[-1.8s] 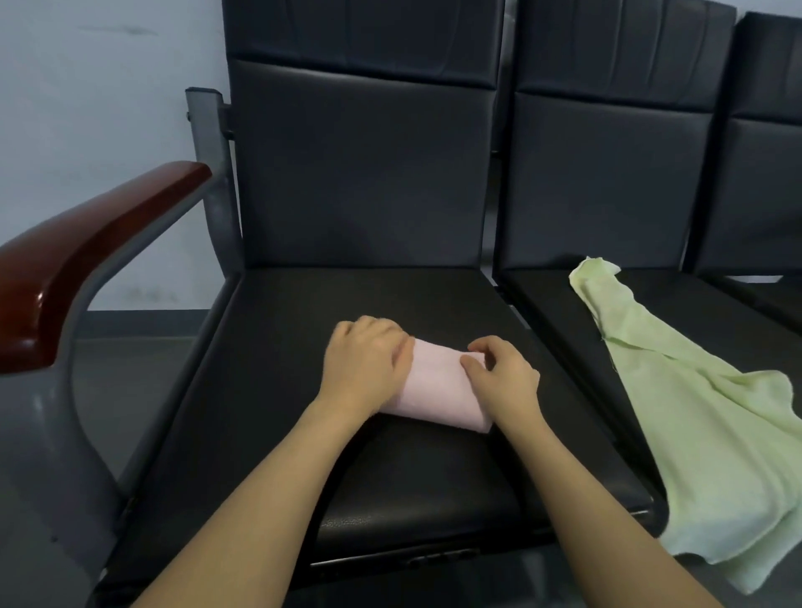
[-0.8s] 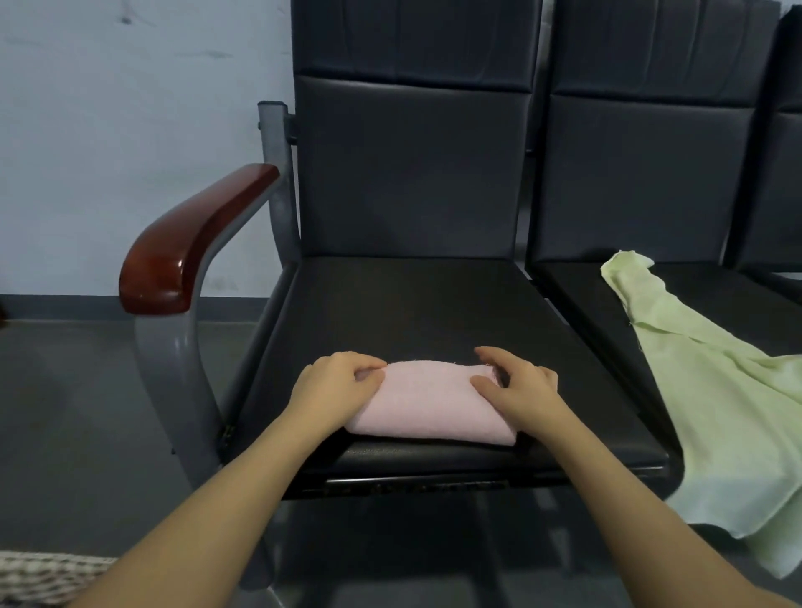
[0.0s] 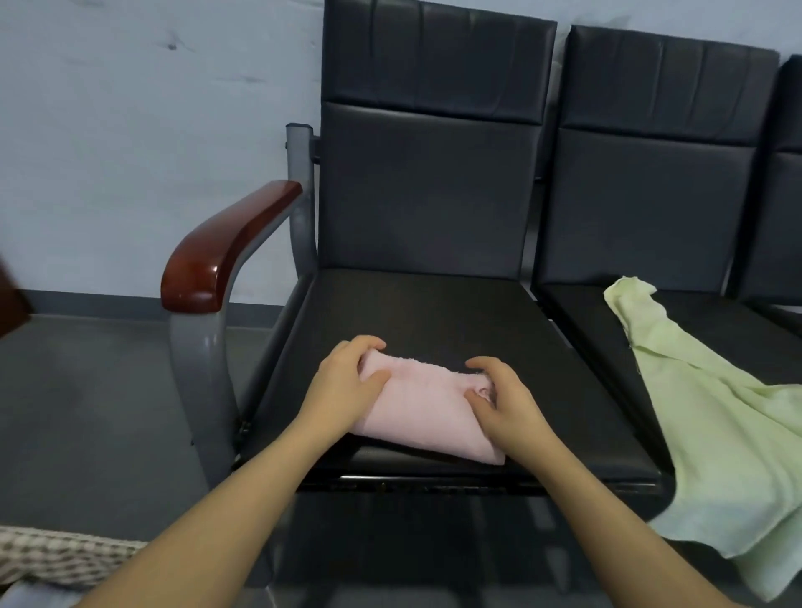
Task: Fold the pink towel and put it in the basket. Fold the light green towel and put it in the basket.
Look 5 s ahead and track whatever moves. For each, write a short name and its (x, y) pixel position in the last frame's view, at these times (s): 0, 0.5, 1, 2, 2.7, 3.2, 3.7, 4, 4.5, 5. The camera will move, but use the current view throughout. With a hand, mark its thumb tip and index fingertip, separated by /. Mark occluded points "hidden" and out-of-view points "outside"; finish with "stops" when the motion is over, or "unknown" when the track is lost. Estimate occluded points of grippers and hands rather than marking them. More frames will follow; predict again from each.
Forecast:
pink towel: (426, 407) (185, 393) outside outside outside outside hidden hidden hidden hidden
light green towel: (712, 432) (712, 432) (712, 432) (712, 432) (712, 432) (712, 432) (712, 432) (712, 432) (790, 381) (787, 372)
left hand: (385, 367)/(386, 341) (158, 307)/(147, 265) outside outside outside/(12, 534) (334, 343)/(340, 316) (629, 372)/(626, 359) (654, 390)/(652, 376) (658, 377)/(643, 377) (640, 352)/(643, 345)
right hand: (468, 390)/(460, 363) (293, 345)/(273, 326) outside outside (43, 587)/(62, 565) (395, 358)/(389, 344) (686, 401)/(685, 380) (680, 406)/(671, 388) (695, 383)/(695, 371) (723, 390)/(730, 375)

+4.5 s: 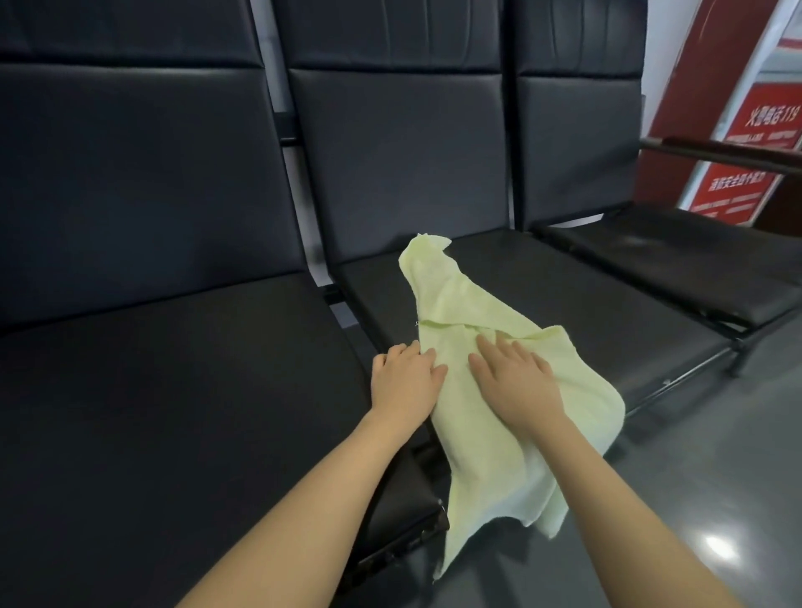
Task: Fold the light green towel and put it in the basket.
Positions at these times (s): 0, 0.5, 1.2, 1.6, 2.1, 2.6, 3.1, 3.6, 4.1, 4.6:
light green towel: (501, 395) (476, 412) (333, 406) (42, 569) outside outside outside outside outside outside
left hand: (440, 360)/(433, 359) (408, 345)/(412, 334) (224, 296)/(231, 277) outside unknown
right hand: (475, 355)/(480, 334) (500, 354)/(506, 331) (365, 321)/(350, 297) (155, 264)/(120, 262) outside (124, 56)/outside (190, 135)/(178, 133) (229, 234)/(215, 247) (196, 138)/(188, 143) (170, 139)/(159, 120)

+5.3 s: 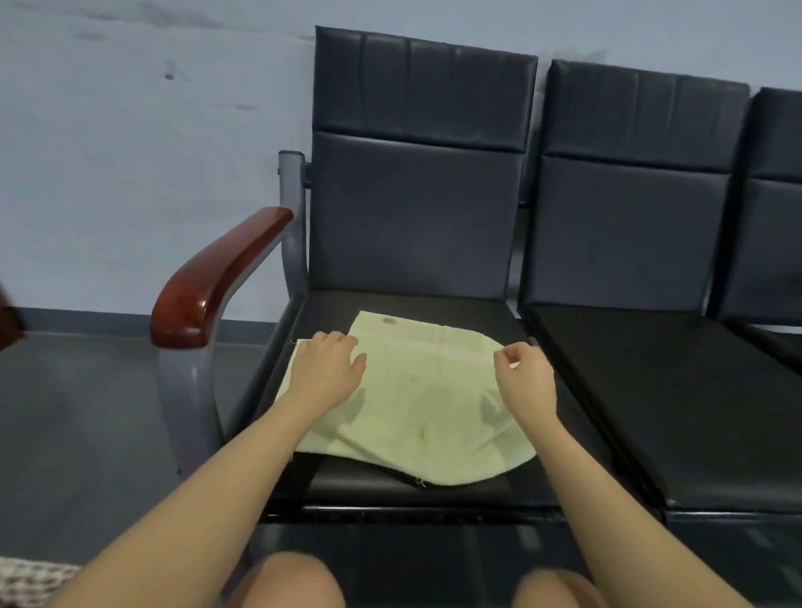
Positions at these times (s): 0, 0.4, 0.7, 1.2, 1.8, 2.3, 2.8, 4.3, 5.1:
light green towel: (420, 399) (420, 408) (418, 407) (413, 394) (413, 407) (412, 396) (403, 411) (415, 317) (436, 291)
left hand: (361, 349)/(355, 335) (380, 318)/(376, 314) (381, 314)/(380, 306) (370, 298)/(371, 306) (375, 322)/(381, 319) (340, 293)/(347, 296) (300, 324)/(298, 329) (313, 204)/(318, 203) (295, 100)/(300, 112)
right hand: (502, 351)/(500, 354) (504, 337)/(494, 341) (487, 341)/(483, 343) (468, 340)/(466, 337) (479, 356)/(492, 355) (482, 336)/(476, 333) (474, 338)/(469, 338) (544, 232)/(534, 233) (632, 139)/(623, 143)

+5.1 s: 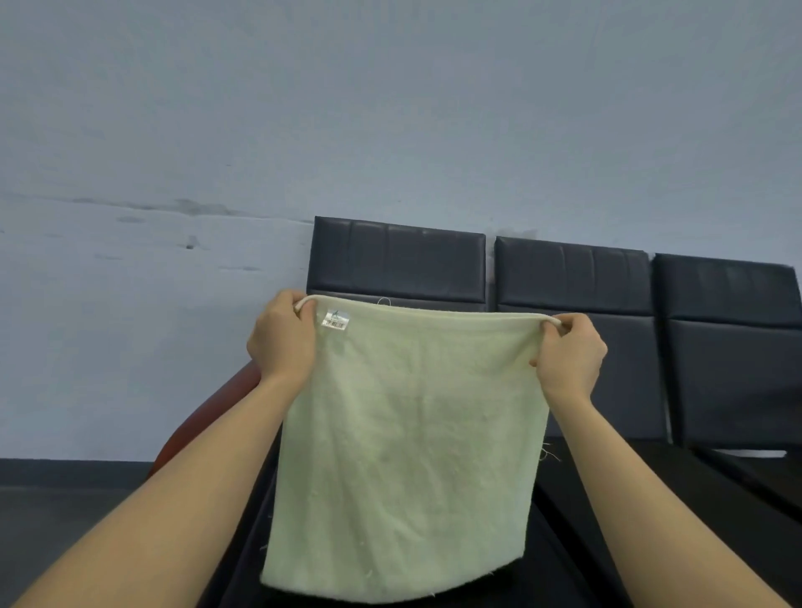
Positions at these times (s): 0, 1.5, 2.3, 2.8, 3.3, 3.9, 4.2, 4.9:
light green towel: (414, 445) (411, 527) (405, 511) (401, 523) (394, 587) (398, 594) (391, 596) (433, 601)
left hand: (302, 297)/(304, 303) (305, 468)/(306, 466) (326, 441)/(322, 435) (377, 510)/(370, 493) (367, 575)/(365, 542) (297, 552)/(295, 525) (298, 516)/(304, 489) (436, 502)/(444, 486)
right hand: (553, 320)/(547, 322) (515, 478)/(507, 468) (486, 461)/(487, 453) (418, 518)/(417, 495) (414, 570)/(414, 563) (380, 573)/(375, 549) (357, 577)/(354, 542) (478, 561)/(468, 554)

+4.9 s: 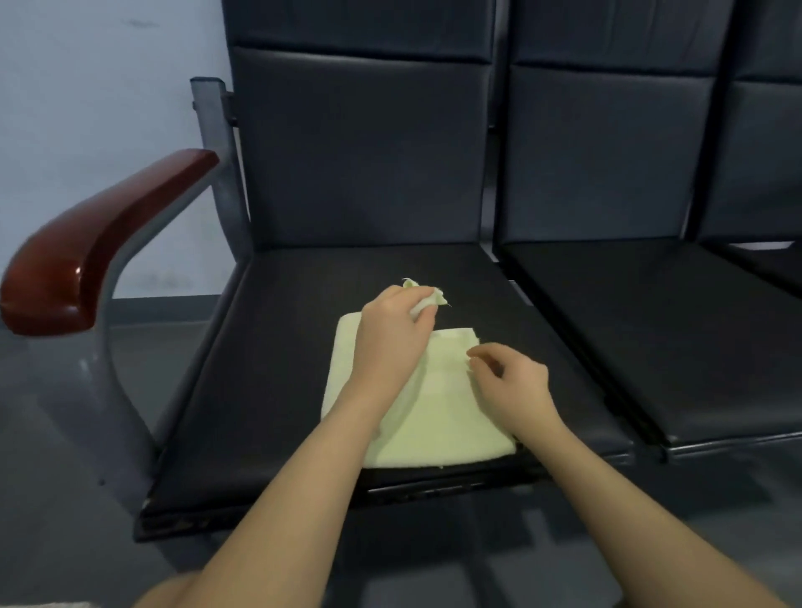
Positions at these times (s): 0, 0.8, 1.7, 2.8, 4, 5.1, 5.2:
light green towel: (426, 399) (426, 388) (404, 367) (417, 377) (420, 372) (429, 353) (429, 355)
left hand: (427, 302)/(437, 285) (388, 350)/(394, 338) (376, 358)/(383, 336) (389, 444)/(390, 424) (366, 413)/(365, 399) (411, 318)/(411, 320) (409, 330)/(412, 314)
right hand: (477, 359)/(465, 353) (482, 340)/(481, 314) (413, 331)/(402, 327) (470, 430)/(475, 418) (489, 423)/(476, 410) (474, 326)/(455, 317) (473, 325)/(451, 324)

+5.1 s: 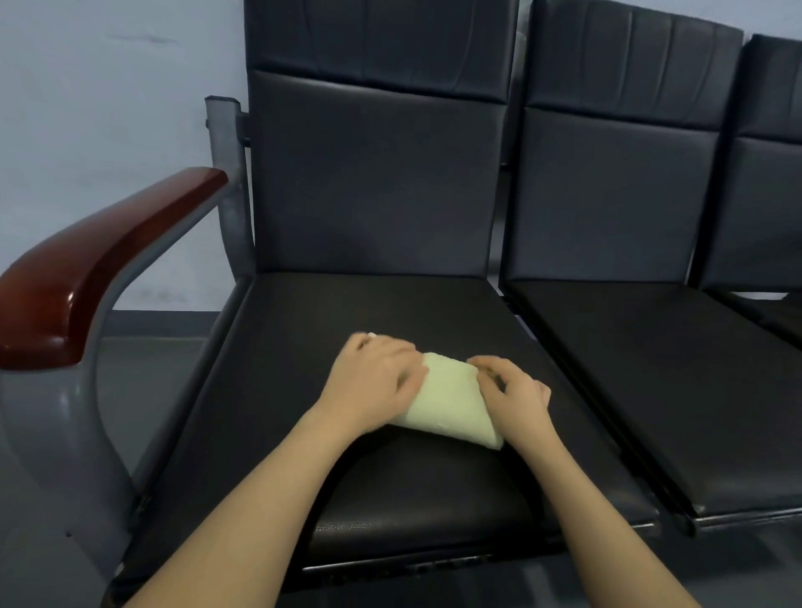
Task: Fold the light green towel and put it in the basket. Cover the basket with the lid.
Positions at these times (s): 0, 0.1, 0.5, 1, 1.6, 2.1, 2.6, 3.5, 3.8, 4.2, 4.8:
light green towel: (439, 399) (438, 400) (416, 433) (395, 453) (389, 457) outside outside outside outside outside outside
left hand: (423, 362)/(421, 361) (419, 374)/(420, 354) (379, 400)/(397, 393) (343, 415)/(352, 400) (338, 407)/(344, 377) outside outside outside outside outside unknown
right hand: (487, 372)/(466, 361) (486, 372)/(463, 368) (469, 396)/(445, 396) (449, 420)/(432, 395) (443, 427)/(419, 409) (129, 436)/(64, 424) outside outside outside outside outside

